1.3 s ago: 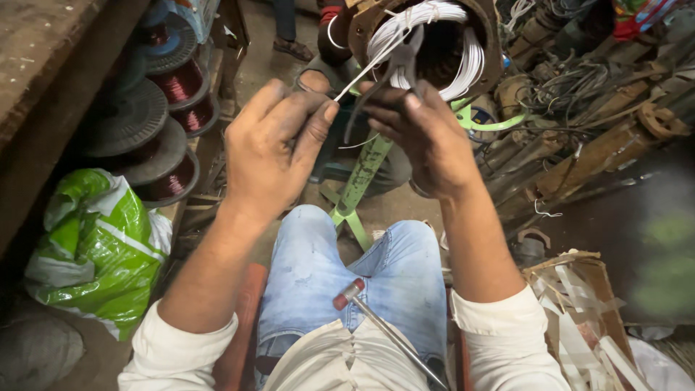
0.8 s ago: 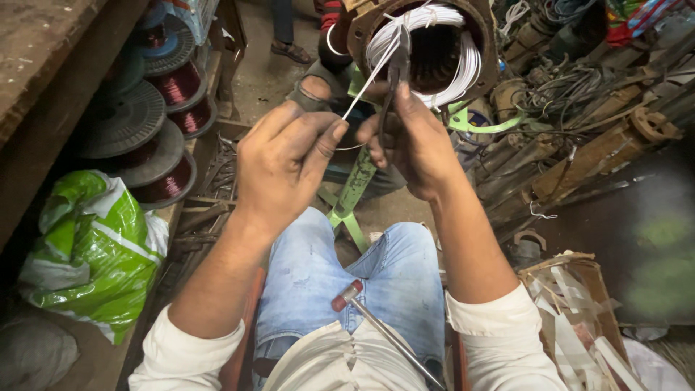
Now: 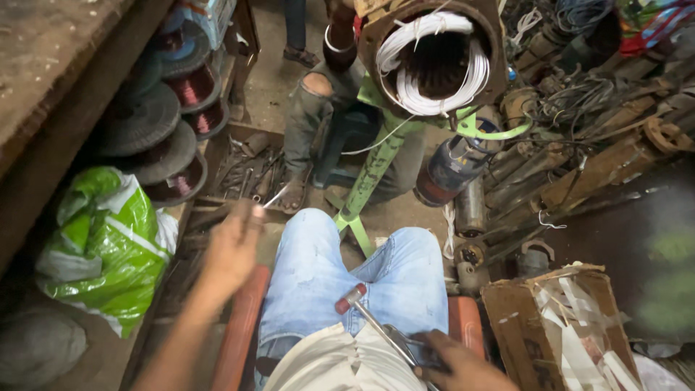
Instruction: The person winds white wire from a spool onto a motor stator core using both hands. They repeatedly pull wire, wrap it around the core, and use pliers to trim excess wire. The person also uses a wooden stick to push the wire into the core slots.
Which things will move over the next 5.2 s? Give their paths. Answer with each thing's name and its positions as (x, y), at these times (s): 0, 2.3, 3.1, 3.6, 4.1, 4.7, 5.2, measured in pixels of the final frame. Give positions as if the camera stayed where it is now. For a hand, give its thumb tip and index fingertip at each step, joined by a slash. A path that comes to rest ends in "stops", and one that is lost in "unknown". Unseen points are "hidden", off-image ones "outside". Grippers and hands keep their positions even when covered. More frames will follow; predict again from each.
rusty motor stator with white windings: (432, 54) (456, 49) (487, 65) (484, 70) stops
short length of white tie wire: (271, 201) (380, 269) (400, 258) (483, 85) (471, 77) (418, 109) (433, 161)
left hand: (262, 207)/(260, 207) (401, 29)/outside (449, 126)/(473, 95) (399, 123)/(407, 101) (409, 120)/(414, 96) (425, 114)/(411, 101) (410, 150)/(426, 154)
right hand: (417, 372)/(412, 340) (408, 258)/(406, 253) (417, 251)/(413, 245) (502, 112)/(517, 93) (495, 85)/(501, 74) (456, 94)/(458, 84) (442, 161)/(446, 152)

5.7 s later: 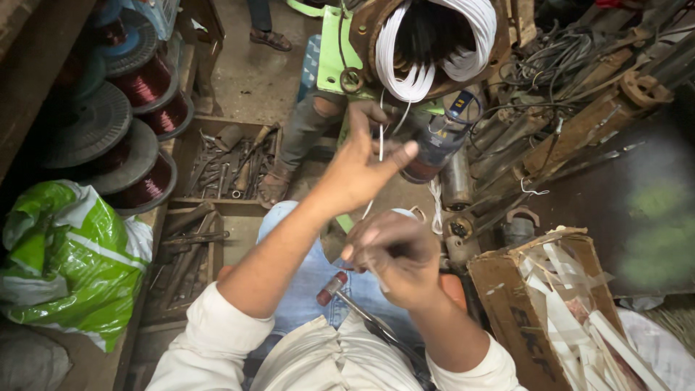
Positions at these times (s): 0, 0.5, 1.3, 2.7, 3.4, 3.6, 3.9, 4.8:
rusty motor stator with white windings: (432, 38) (432, 38) (432, 38) (466, 36) (451, 35) (448, 40) (449, 42) (435, 40)
short length of white tie wire: (380, 157) (398, 175) (380, 65) (377, 132) (344, 127) (350, 124) (349, 121) (389, 91)
left hand: (406, 138)/(379, 111) (398, 95)/(390, 86) (355, 104)/(356, 78) (415, 54)/(409, 31) (403, 64)/(399, 56) (402, 72)/(402, 63) (406, 57)/(407, 51) (343, 135)/(345, 111)
right hand: (365, 254)/(373, 238) (468, 183)/(469, 175) (421, 62)/(422, 50) (358, 181)/(348, 173) (310, 157)/(309, 144) (323, 165)/(320, 166) (320, 166)/(322, 167) (401, 177)/(410, 177)

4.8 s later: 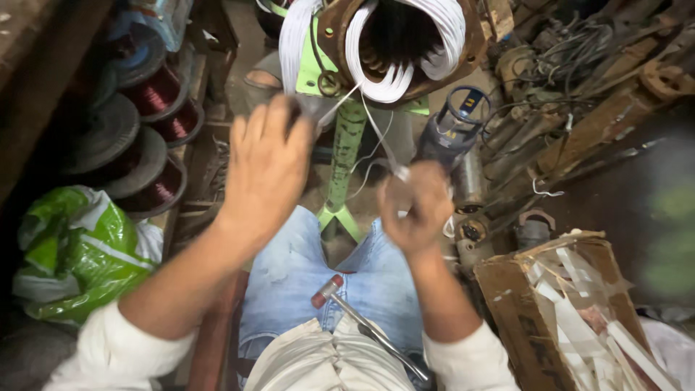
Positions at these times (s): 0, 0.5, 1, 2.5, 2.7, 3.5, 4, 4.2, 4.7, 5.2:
dark metal pliers: (383, 342) (383, 342) (383, 342) (375, 329) (387, 342) (378, 169) (368, 123) (372, 121) (389, 312) (391, 335)
short length of white tie wire: (362, 92) (360, 123) (361, 113) hidden hidden (336, 122) (330, 129) (335, 132) (238, 192) (450, 220)
left hand: (317, 139)/(318, 114) (357, 190)/(356, 169) (346, 159)/(356, 137) unknown
right hand: (379, 180)/(388, 180) (364, 163)/(356, 153) (369, 162)/(373, 134) (364, 315)/(371, 298) (392, 350)/(396, 326) (393, 182)/(376, 166) (399, 134)/(369, 137) (382, 129)/(361, 143) (379, 319)/(384, 306) (439, 229)/(437, 214)

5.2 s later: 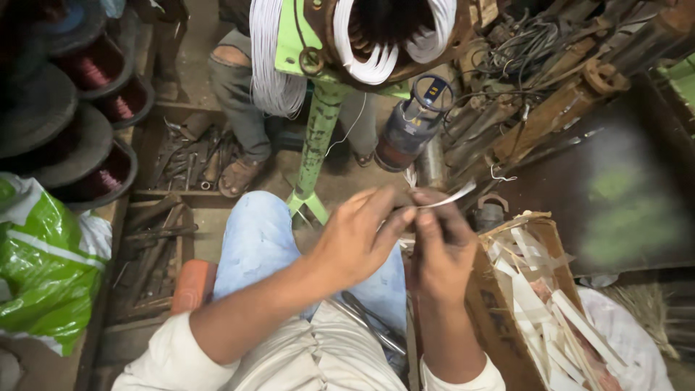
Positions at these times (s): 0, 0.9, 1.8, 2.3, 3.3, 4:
short length of white tie wire: (434, 203) (450, 201) (462, 48) (450, 27) (471, 22) outside
left hand: (409, 215)/(402, 207) (421, 57)/outside (409, 31)/(404, 8) (408, 52)/(403, 37) (414, 37)/(413, 28) (417, 31)/(416, 25)
right hand: (423, 212)/(421, 197) (468, 206)/(478, 194) (457, 36)/(470, 38) (441, 60)/(451, 24) (501, 37)/(499, 30) (468, 11)/(464, 6)

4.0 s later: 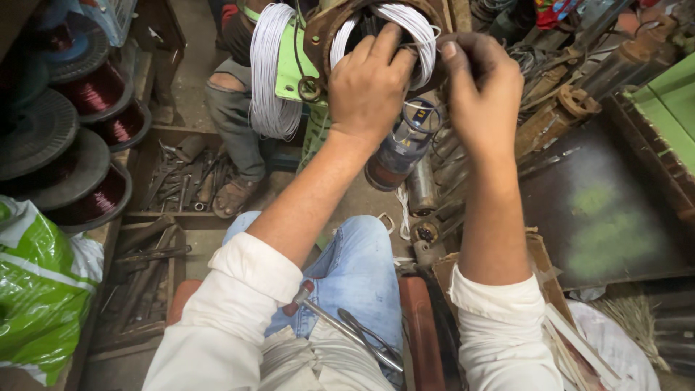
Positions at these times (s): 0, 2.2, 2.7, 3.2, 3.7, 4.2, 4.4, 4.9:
rusty motor stator with white windings: (380, 48) hidden hidden (397, 53) (383, 51) stops
short length of white tie wire: (437, 33) hidden (377, 113) (394, 108) (414, 103) (414, 130) (444, 142) (449, 144)
right hand: (450, 46)/(447, 42) (345, 163)/(359, 155) (337, 155)/(347, 150) (367, 141)/(360, 133) (434, 165)/(422, 156) (414, 142)/(421, 125) (461, 117)/(469, 114) (451, 162)/(492, 119)

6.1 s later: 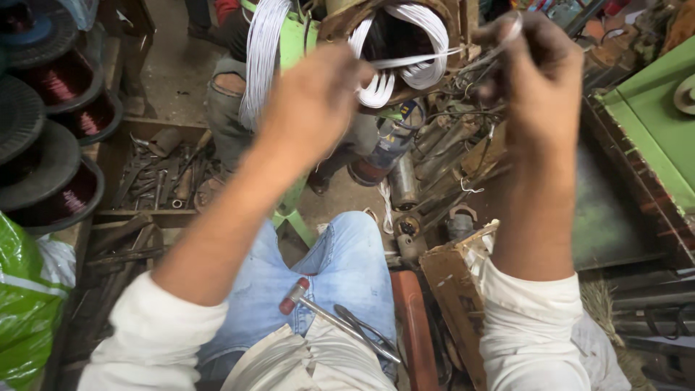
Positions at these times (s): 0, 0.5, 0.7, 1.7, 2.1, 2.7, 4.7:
dark metal pliers: (361, 326) (361, 326) (361, 326) (375, 290) (429, 197) (420, 99) hidden
short length of white tie wire: (429, 56) (405, 114) (402, 56) (475, 81) (424, 61) (410, 91) hidden
left hand: (350, 76)/(346, 49) (299, 286)/(311, 269) (179, 130)/(169, 131) (433, 75)/(458, 45) (413, 67)/(396, 67) (399, 107)/(390, 105) (294, 68)/(272, 23)
right hand: (504, 30)/(493, 38) (448, 88)/(443, 71) (490, 82)/(484, 70) (380, 292)/(372, 297) (431, 193)/(412, 200) (432, 112)/(403, 116) (349, 246)/(348, 240)

